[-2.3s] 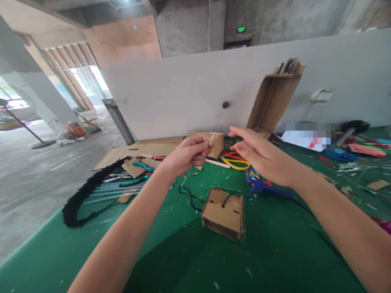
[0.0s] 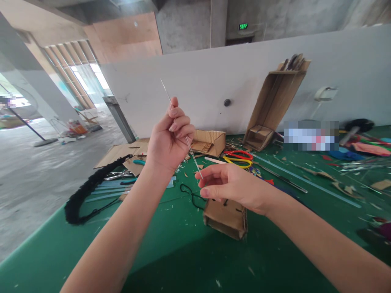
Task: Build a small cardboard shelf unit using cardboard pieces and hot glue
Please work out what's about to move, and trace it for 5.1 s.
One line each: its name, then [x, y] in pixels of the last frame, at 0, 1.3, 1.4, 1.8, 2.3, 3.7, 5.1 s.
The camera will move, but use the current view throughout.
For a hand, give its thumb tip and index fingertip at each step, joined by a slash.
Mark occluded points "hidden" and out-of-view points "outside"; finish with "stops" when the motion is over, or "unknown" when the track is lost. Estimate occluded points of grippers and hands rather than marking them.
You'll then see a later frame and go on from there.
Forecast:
thin metal rod: [182, 130] [173, 131] [178, 139] [187, 156] [202, 165] hidden hidden
small printed cardboard piece: [201, 147] [201, 147] [201, 147] [201, 147] hidden [203, 145] [172, 163]
left hand: [175, 110]/[175, 91] [165, 114]/[163, 106] [168, 117]/[166, 113] [192, 131]/[195, 129] [216, 159]/[219, 161] [208, 147]/[193, 143] [185, 179]/[184, 166]
right hand: [197, 195]/[195, 181] [215, 210]/[218, 212] [226, 206]/[233, 213] [243, 148]/[240, 120] [227, 147]/[224, 141] [230, 199]/[220, 187] [211, 148]/[215, 139]

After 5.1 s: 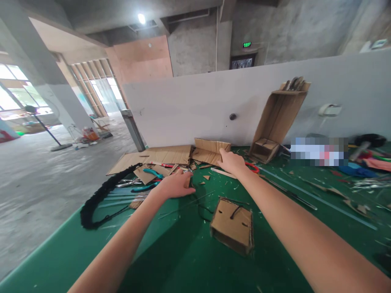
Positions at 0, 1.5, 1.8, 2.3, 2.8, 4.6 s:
folded cardboard corner piece: [211, 151] [236, 122] [192, 140] [180, 143] [204, 156] [194, 144]
red and yellow scissors: [250, 168] [250, 168] [250, 168] [250, 168] [250, 168] [237, 164]
pair of wooden sticks: [223, 173] [223, 173] [223, 173] [223, 173] [219, 158] hidden
left hand: [192, 189]/[191, 176] [206, 160]/[210, 159] [199, 151]/[195, 152] [181, 154]/[181, 149] [204, 165]/[195, 161] [185, 148]/[185, 151]
right hand: [218, 160]/[221, 151] [237, 149]/[248, 150] [209, 173]/[214, 171] [216, 164]/[217, 161] [226, 158]/[226, 155] [240, 171]/[230, 156]

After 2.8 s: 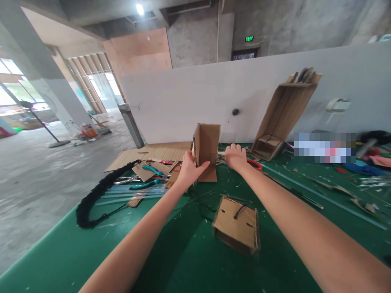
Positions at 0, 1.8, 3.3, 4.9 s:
folded cardboard corner piece: [206, 152] [196, 140] [182, 135] [201, 151]
red and yellow scissors: [250, 164] [240, 162] [221, 166] [227, 169]
pair of wooden sticks: [222, 154] hidden [164, 185] [164, 185]
left hand: [205, 161]/[196, 157] [186, 144]/[186, 147] [171, 137]/[169, 142] [190, 150]/[187, 155]
right hand: [228, 154]/[228, 152] [243, 168]/[232, 152] [221, 154]/[218, 156] [328, 214]/[315, 211]

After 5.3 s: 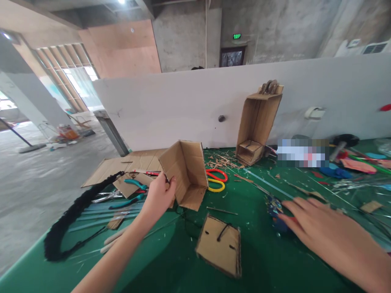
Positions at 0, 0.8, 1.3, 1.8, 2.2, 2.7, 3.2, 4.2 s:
left hand: [174, 178]/[173, 182] [172, 177]/[169, 184] [173, 177]/[168, 186] [172, 177]/[166, 187] [173, 176]/[167, 186] [172, 176]/[164, 186] [172, 176]/[164, 186] [167, 177]/[159, 157]
right hand: [282, 216]/[283, 211] [239, 173]/[237, 172] [222, 160]/[223, 155] [211, 155]/[213, 152] unknown

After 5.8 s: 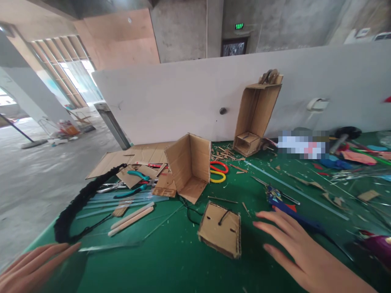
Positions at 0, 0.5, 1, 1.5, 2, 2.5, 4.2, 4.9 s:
folded cardboard corner piece: [189, 167] [189, 167] [189, 167] [184, 161] [148, 142] [147, 141] hidden [167, 150]
red and yellow scissors: [216, 171] [216, 171] [216, 171] [216, 171] [216, 171] [208, 168] [224, 164] [216, 148]
right hand: [265, 247]/[251, 226] [263, 249]/[249, 229] [248, 172]/[246, 178] [221, 158]/[221, 155] [206, 154]/[207, 155] [214, 174]/[208, 167] [229, 166]/[220, 161] [221, 151]/[215, 146]

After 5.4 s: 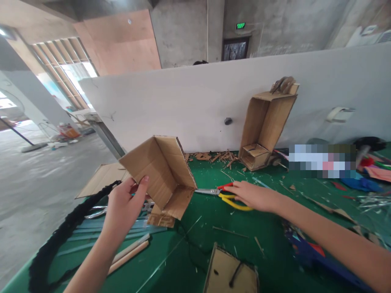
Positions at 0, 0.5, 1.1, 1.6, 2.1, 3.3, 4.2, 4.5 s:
folded cardboard corner piece: [160, 175] [200, 177] stops
red and yellow scissors: [227, 195] [229, 174] stops
blue hot glue gun: [312, 255] [312, 255] [312, 255] [306, 254] [266, 207] [272, 204] stops
left hand: [151, 179]/[149, 183] [186, 179]/[183, 190] [193, 182]/[185, 183] [200, 230]/[192, 218] unknown
right hand: [234, 197]/[222, 189] [243, 167]/[240, 168] [344, 224]/[308, 233] [339, 285]/[319, 254] [291, 221]/[275, 206] [304, 212]/[302, 211] [317, 206]/[309, 201] [314, 208]/[304, 198]

